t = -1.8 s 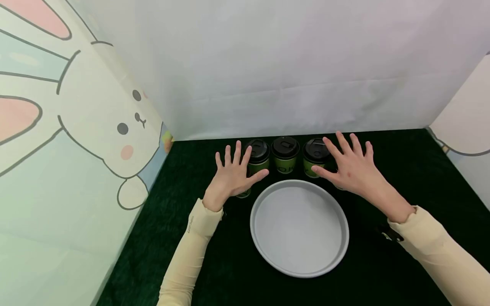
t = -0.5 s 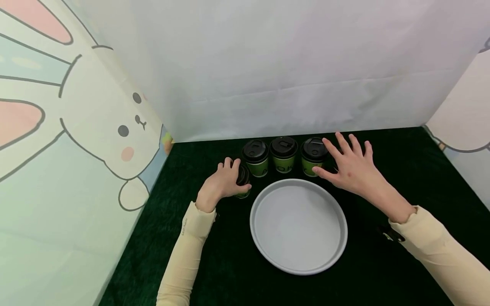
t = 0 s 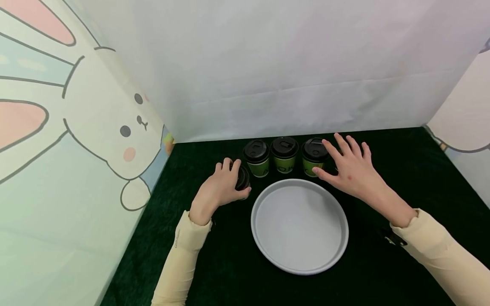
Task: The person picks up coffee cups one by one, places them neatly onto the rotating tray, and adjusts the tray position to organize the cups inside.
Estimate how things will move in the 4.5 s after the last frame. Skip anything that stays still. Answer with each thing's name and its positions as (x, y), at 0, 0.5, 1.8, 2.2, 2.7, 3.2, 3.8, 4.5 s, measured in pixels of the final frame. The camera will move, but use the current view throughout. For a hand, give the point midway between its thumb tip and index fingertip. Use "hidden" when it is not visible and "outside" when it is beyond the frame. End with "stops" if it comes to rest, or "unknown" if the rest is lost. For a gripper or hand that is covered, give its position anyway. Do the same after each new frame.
green coffee cup with black lid: (239, 179) (259, 192) (299, 233) (302, 240) (304, 244) stops
left hand: (244, 176) (267, 189) (314, 237) (317, 244) (318, 252) (320, 256) stops

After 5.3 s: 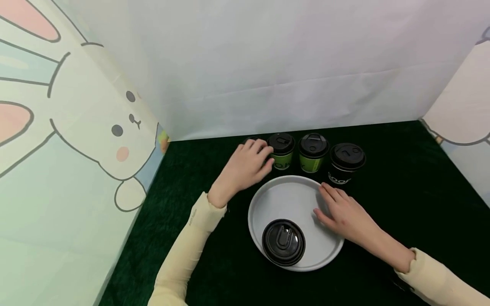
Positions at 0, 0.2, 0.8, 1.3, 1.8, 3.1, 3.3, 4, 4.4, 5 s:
green coffee cup with black lid: (284, 242) (280, 240) (266, 228) (261, 219) stops
green coffee cup with black lid: (253, 155) (253, 155) (256, 155) (256, 154) (252, 153) (307, 218) (308, 228) (306, 242) (304, 245) (302, 246)
left hand: (274, 156) (264, 144) (261, 147) (258, 147) (254, 145) (318, 225) (319, 236) (319, 259) (317, 262) (314, 264)
right hand: (320, 200) (324, 204) (333, 220) (340, 238) (339, 231) (327, 155) (325, 154) (322, 158) (322, 159) (317, 166)

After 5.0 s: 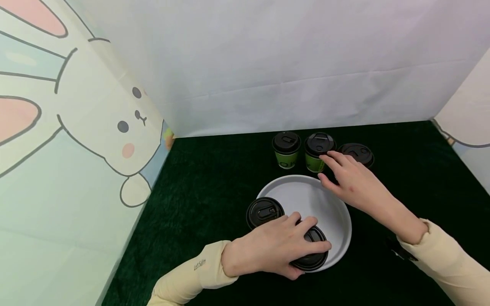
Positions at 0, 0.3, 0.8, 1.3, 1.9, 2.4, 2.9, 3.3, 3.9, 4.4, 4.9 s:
green coffee cup with black lid: (266, 218) (266, 218) (266, 218) (266, 218) (266, 216) (265, 205) (270, 193) (276, 187) stops
green coffee cup with black lid: (307, 247) (307, 248) (305, 247) (302, 247) (297, 247) (283, 241) (271, 229) (266, 220) stops
green coffee cup with black lid: (286, 150) (286, 150) (286, 150) (286, 150) (286, 150) (286, 150) (288, 151) (287, 150) (284, 138) (298, 161) (309, 209)
left hand: (319, 266) (318, 266) (317, 264) (324, 259) (298, 154) (292, 140) (296, 144) (295, 145) (291, 133) (304, 159) (318, 216)
right hand: (323, 167) (319, 177) (316, 185) (313, 189) (317, 193) (329, 206) (341, 224) (345, 237) (346, 236) (344, 188) (337, 167)

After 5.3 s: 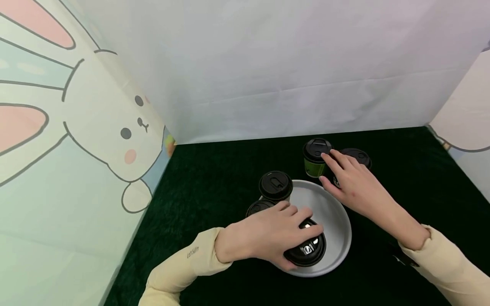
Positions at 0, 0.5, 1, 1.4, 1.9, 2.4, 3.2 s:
green coffee cup with black lid: (304, 242) (302, 254) (301, 254) (300, 252) (297, 251) stops
left hand: (312, 253) (307, 266) (306, 267) (305, 265) (305, 262) (325, 238) (327, 147)
right hand: (325, 167) (323, 171) (322, 171) (318, 173) (316, 177) (317, 181) (311, 194)

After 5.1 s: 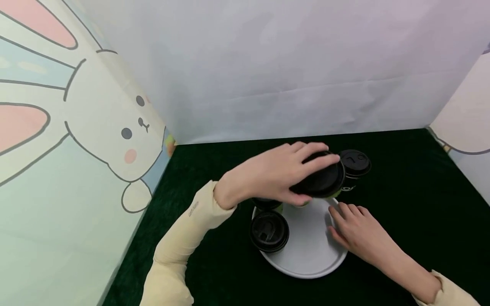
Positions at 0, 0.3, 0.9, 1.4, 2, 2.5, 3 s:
green coffee cup with black lid: (268, 198) (270, 195) (275, 188) stops
green coffee cup with black lid: (269, 232) (265, 221) stops
green coffee cup with black lid: (319, 175) (323, 211) (302, 241) (299, 248) stops
left hand: (328, 180) (330, 219) (310, 251) (306, 261) stops

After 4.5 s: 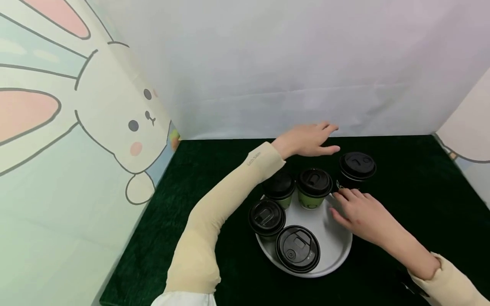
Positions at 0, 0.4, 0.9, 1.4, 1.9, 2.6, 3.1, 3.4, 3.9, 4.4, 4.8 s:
green coffee cup with black lid: (314, 188) (314, 188) (314, 188) (320, 191) (327, 197) (332, 202) stops
green coffee cup with black lid: (279, 190) (279, 190) (279, 190) (286, 187) (294, 184) (300, 183) stops
green coffee cup with black lid: (268, 220) (268, 220) (268, 220) (267, 213) (268, 203) (271, 196) stops
green coffee cup with black lid: (298, 249) (298, 249) (298, 249) (287, 244) (277, 237) (271, 229) stops
black coffee cup with white lettering: (354, 172) (354, 172) (354, 172) (355, 173) (354, 171) (356, 146) (340, 149) (320, 173) (314, 226) (311, 250) (312, 249)
left hand: (344, 138) (365, 149) (370, 159) (373, 167) (370, 168) (366, 138) (345, 146) (325, 176) (321, 238) (317, 262) (319, 260)
right hand: (336, 205) (332, 207) (332, 208) (338, 216) (343, 230) (347, 242) (348, 243) (348, 241) (352, 231) (352, 226) (350, 227)

